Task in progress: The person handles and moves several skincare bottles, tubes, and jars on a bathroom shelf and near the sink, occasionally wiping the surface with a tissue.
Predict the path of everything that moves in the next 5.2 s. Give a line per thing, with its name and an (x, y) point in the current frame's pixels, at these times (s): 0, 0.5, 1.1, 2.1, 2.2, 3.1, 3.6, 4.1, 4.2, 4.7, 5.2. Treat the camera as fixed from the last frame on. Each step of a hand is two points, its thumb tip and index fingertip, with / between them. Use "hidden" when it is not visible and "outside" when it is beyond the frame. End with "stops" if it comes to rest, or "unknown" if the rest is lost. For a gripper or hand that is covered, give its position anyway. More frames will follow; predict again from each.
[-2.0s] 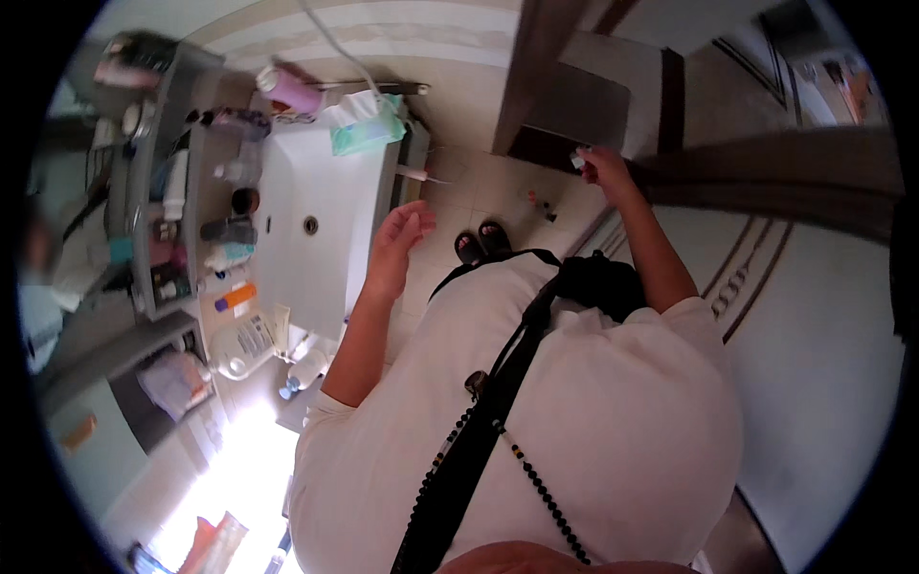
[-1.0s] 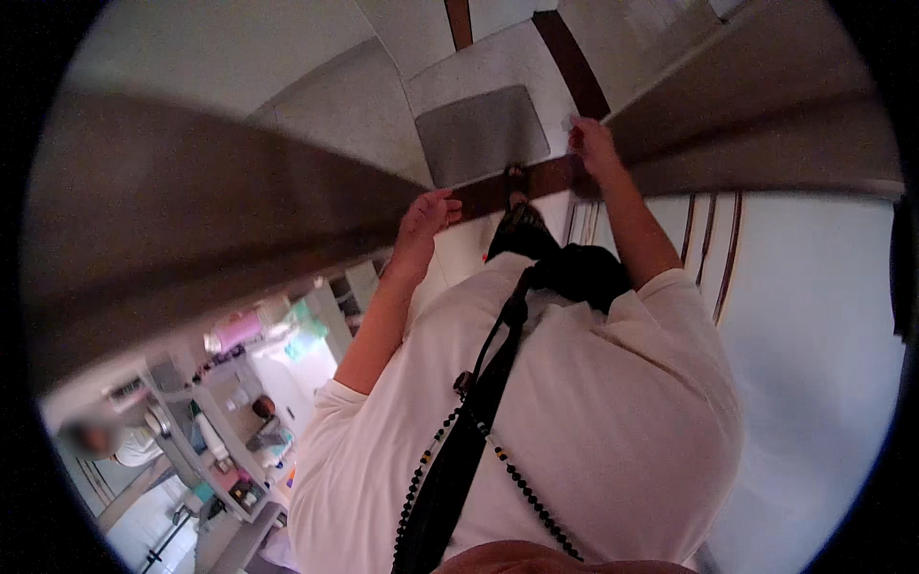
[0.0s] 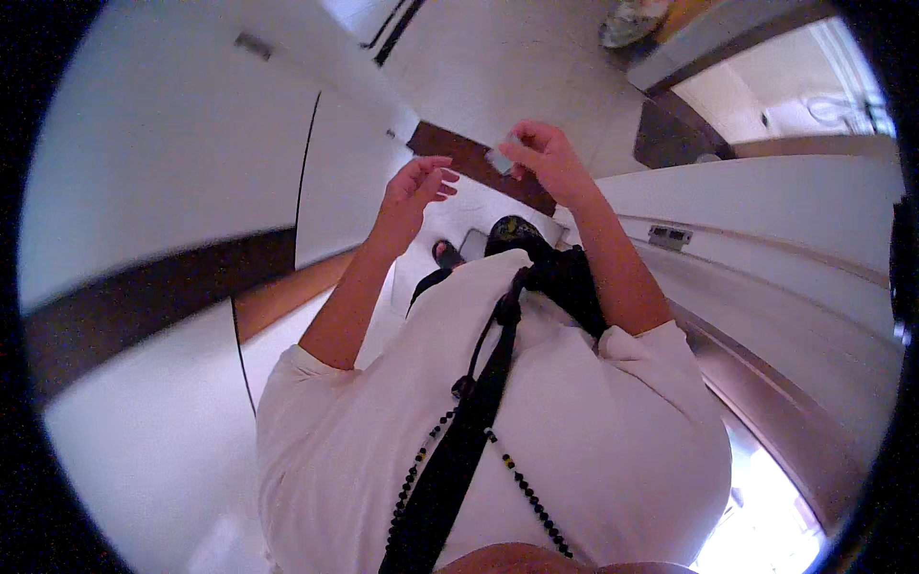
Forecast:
small crumpled white tissue: (501, 158) outside outside hidden hidden hidden hidden hidden hidden hidden hidden
left hand: (438, 172)/(449, 165) outside outside outside outside outside outside (538, 64)/(527, 76) (540, 112)/(529, 123) (550, 360)/(540, 362) (597, 481)/(591, 480)
right hand: (505, 147)/(511, 147) outside outside outside outside outside outside (486, 95)/(486, 101) (485, 142)/(485, 146) (507, 384)/(511, 376) (563, 490)/(564, 482)

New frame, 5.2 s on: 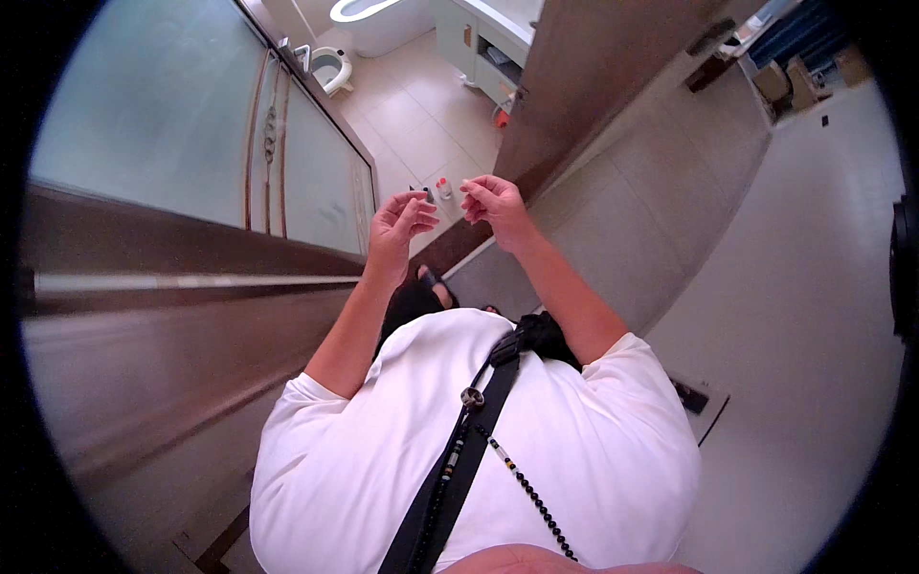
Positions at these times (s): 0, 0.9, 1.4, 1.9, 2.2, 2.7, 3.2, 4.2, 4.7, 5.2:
left hand: (414, 200)/(424, 194) (318, 33)/(326, 30) outside outside outside outside outside outside outside outside
right hand: (469, 184)/(465, 191) (357, 26)/(356, 32) outside outside outside outside outside outside outside outside

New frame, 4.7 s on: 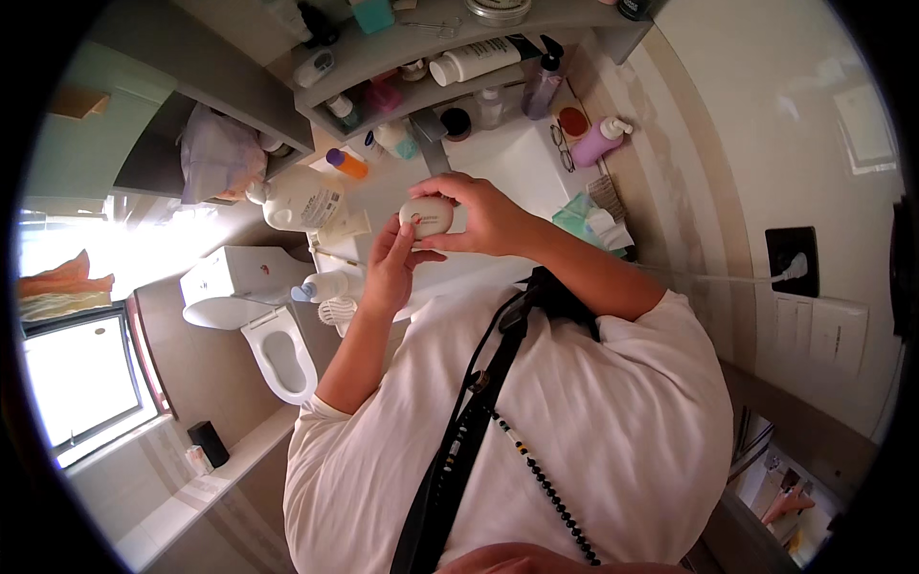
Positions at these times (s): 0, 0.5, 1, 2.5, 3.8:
small white oval container: (427, 217) (391, 249) (357, 285) (422, 102) (418, 95)
left hand: (404, 222)/(425, 209) (375, 255)/(393, 231) (363, 281)/(361, 252) (397, 251)/(394, 234) (408, 227)/(409, 215)
right hand: (429, 244)/(420, 191) (398, 278)/(382, 229) (385, 286)/(364, 242) (430, 93)/(434, 111) (474, 25)/outside

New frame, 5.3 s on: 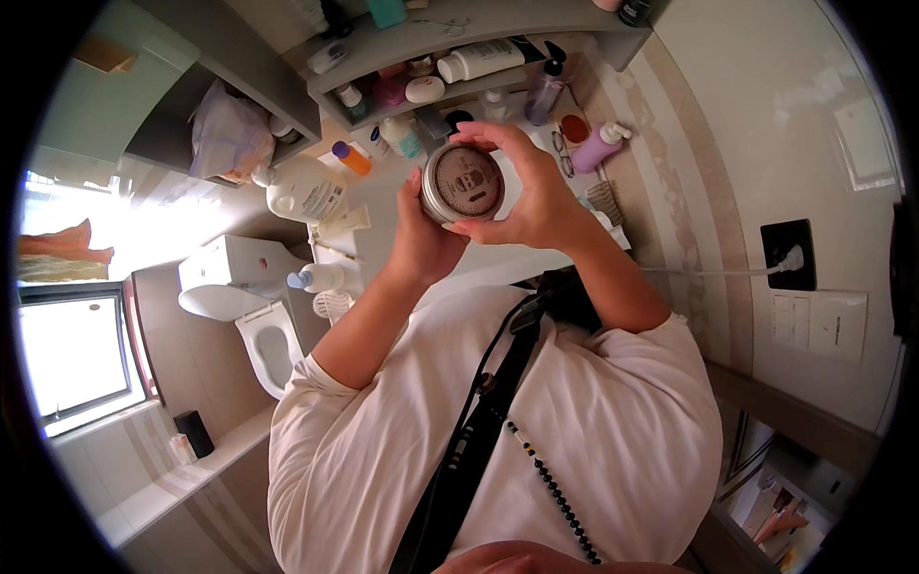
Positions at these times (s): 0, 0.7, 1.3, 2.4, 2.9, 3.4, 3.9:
round silver tin with screw lid: (464, 185) (457, 194) (436, 213) (471, 206) (472, 271) (474, 353) (530, 391)
left hand: (418, 165)/(474, 156) (402, 176)/(457, 163) (380, 186)/(468, 173) (435, 183)/(480, 189) (449, 251)/(483, 253) (461, 343)/(490, 348) (537, 381)/(548, 395)
right hand: (470, 224)/(468, 132) (470, 242)/(438, 154) (553, 191)/(473, 107) (468, 245)/(485, 174) (451, 320)/(482, 258) (445, 405)/(502, 360) (512, 436)/(557, 408)

